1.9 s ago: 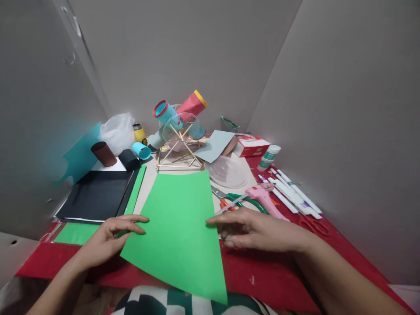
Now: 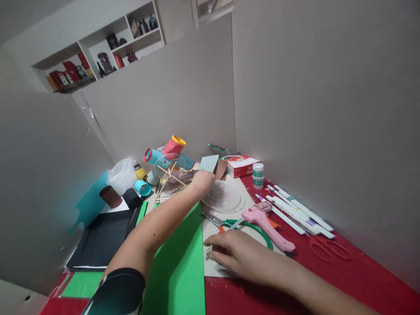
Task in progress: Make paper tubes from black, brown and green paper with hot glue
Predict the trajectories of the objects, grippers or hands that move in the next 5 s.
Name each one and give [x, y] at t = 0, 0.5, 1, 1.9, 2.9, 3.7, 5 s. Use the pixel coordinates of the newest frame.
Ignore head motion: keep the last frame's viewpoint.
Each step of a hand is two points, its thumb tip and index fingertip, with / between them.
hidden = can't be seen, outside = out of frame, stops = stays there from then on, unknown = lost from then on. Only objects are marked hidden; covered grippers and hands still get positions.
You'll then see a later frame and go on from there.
gray-blue paper strip: [208, 164] [217, 190] [179, 259] [180, 287] [179, 298] stops
left hand: [217, 183]/[214, 178] [172, 199]/[184, 194] [129, 282]/[138, 276] [107, 305]/[115, 290] outside/[119, 301] [105, 307]/[117, 293] outside/[170, 281]
right hand: [210, 253]/[210, 259] [234, 199]/[222, 202] [198, 250]/[197, 230] [192, 277]/[197, 269] [187, 289]/[193, 282] [187, 295]/[195, 286] [192, 289]/[192, 283]

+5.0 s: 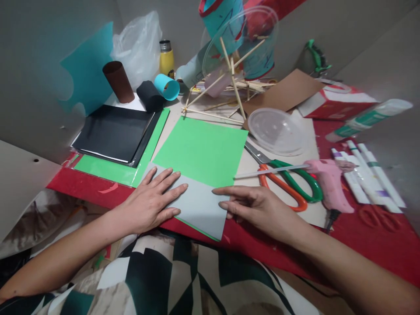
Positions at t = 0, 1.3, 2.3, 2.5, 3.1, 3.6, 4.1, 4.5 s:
green paper sheet: [200, 166] [200, 166] [200, 166] [200, 166] [200, 166] [200, 166] [200, 166] [188, 163]
gray-blue paper strip: [190, 201] [179, 200] [181, 199] [183, 198] [182, 199] [184, 185] [187, 163] [173, 139]
left hand: [177, 211]/[187, 188] [124, 177]/[127, 162] [136, 182]/[138, 185] [138, 184]/[139, 188] [155, 177]/[143, 188] [146, 166]/[139, 176] [141, 162]/[137, 169] [139, 166]/[138, 171]
right hand: [220, 203]/[210, 195] [212, 228]/[192, 212] [211, 230]/[196, 208] [209, 229]/[197, 207] [211, 227]/[199, 204] [236, 188]/[231, 207] [229, 187]/[221, 199] [221, 194]/[216, 203]

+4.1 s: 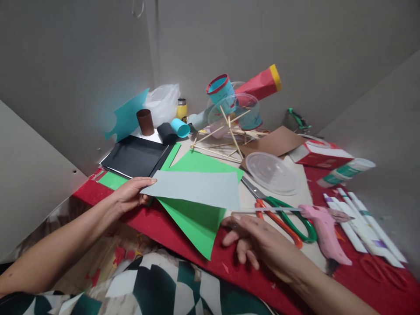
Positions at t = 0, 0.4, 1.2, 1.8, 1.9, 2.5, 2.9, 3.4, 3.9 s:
gray-blue paper strip: [195, 188] [186, 168] [186, 216] [192, 214] [192, 214] [191, 214] [190, 220] [191, 231] [193, 225]
left hand: [159, 182]/[155, 187] [158, 184]/[155, 189] [159, 188]/[158, 194] [166, 198]/[166, 195] [165, 199]/[166, 194] [164, 198]/[167, 193] [162, 196]/[163, 196] [164, 196]/[161, 203] [164, 195]/[166, 203]
right hand: [229, 213]/[223, 225] [222, 218]/[218, 227] [220, 233]/[212, 229] [221, 229]/[208, 220] [221, 230]/[209, 221] [231, 213]/[229, 196] [219, 225]/[217, 208] [218, 229]/[216, 215] [221, 221]/[219, 210]

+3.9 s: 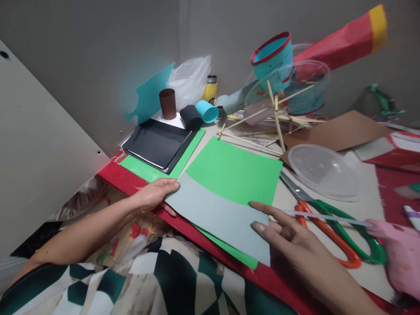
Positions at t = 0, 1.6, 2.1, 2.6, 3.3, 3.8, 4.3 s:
green paper sheet: [231, 188] [219, 195] [318, 186] [286, 188] [284, 194] [285, 198] [280, 195]
gray-blue paper strip: [217, 217] [197, 218] [260, 195] [251, 195] [252, 196] [246, 195] [239, 191]
left hand: [185, 183]/[186, 190] [178, 190]/[180, 186] [238, 165]/[235, 163] [240, 167]/[241, 167] [241, 165]/[244, 167] [240, 162]/[243, 164] [227, 150]/[225, 140]
right hand: [253, 218]/[247, 205] [283, 205]/[267, 209] [384, 201]/[353, 194] [324, 194]/[296, 194] [254, 165]/[246, 150] [242, 161]/[236, 151] [254, 129]/[248, 131]

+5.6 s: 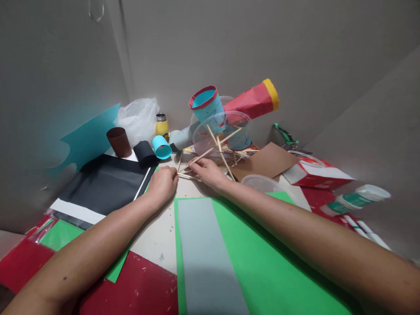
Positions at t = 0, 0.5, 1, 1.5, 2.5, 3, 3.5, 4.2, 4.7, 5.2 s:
green paper sheet: [246, 254] [246, 254] [246, 254] [246, 254] [246, 254] [248, 252] [258, 250] [264, 247] [255, 240] [251, 246]
gray-blue paper strip: [205, 254] [205, 254] [205, 254] [205, 254] [205, 254] [206, 260] [209, 264] [241, 274] [227, 269] [226, 277]
left hand: [175, 176]/[176, 180] [177, 176]/[175, 181] [175, 177]/[175, 181] [174, 177]/[175, 180] [180, 177]/[179, 166] [196, 221]/[192, 190] [198, 217]/[191, 207] [209, 220]/[198, 206] [202, 238]/[201, 230] [195, 226]/[199, 223]
right hand: [185, 163]/[185, 166] [185, 163]/[184, 166] [184, 164]/[183, 166] [183, 165]/[181, 165] [207, 198]/[201, 189] [359, 292]/[306, 253] [380, 259]/[340, 246] [345, 308]/outside [263, 280]/[250, 255] [242, 257]/[236, 233]

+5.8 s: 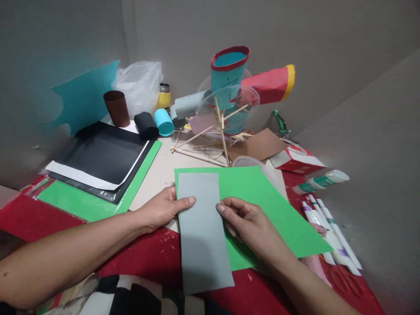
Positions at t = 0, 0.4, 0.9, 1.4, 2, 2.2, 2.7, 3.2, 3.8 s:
green paper sheet: [240, 212] [240, 212] [236, 210] [231, 208] [224, 217] [220, 216] [222, 215] [232, 221] [233, 232]
gray-blue paper strip: [203, 229] [205, 228] [200, 225] [195, 216] [191, 222] [188, 220] [190, 216] [192, 223] [191, 239]
left hand: [202, 199]/[205, 200] [204, 203]/[206, 204] [196, 193]/[198, 195] [185, 187]/[189, 188] [181, 191]/[185, 194] [181, 189]/[183, 195] [186, 190]/[191, 202] [183, 189]/[189, 204] [175, 177]/[175, 179]
right hand: [216, 202]/[218, 216] [217, 200]/[217, 210] [230, 199]/[227, 197] [231, 274]/[230, 310] [205, 272]/[194, 297] [203, 266]/[191, 292] [200, 258]/[191, 278] [198, 252]/[191, 262] [197, 262]/[189, 261]

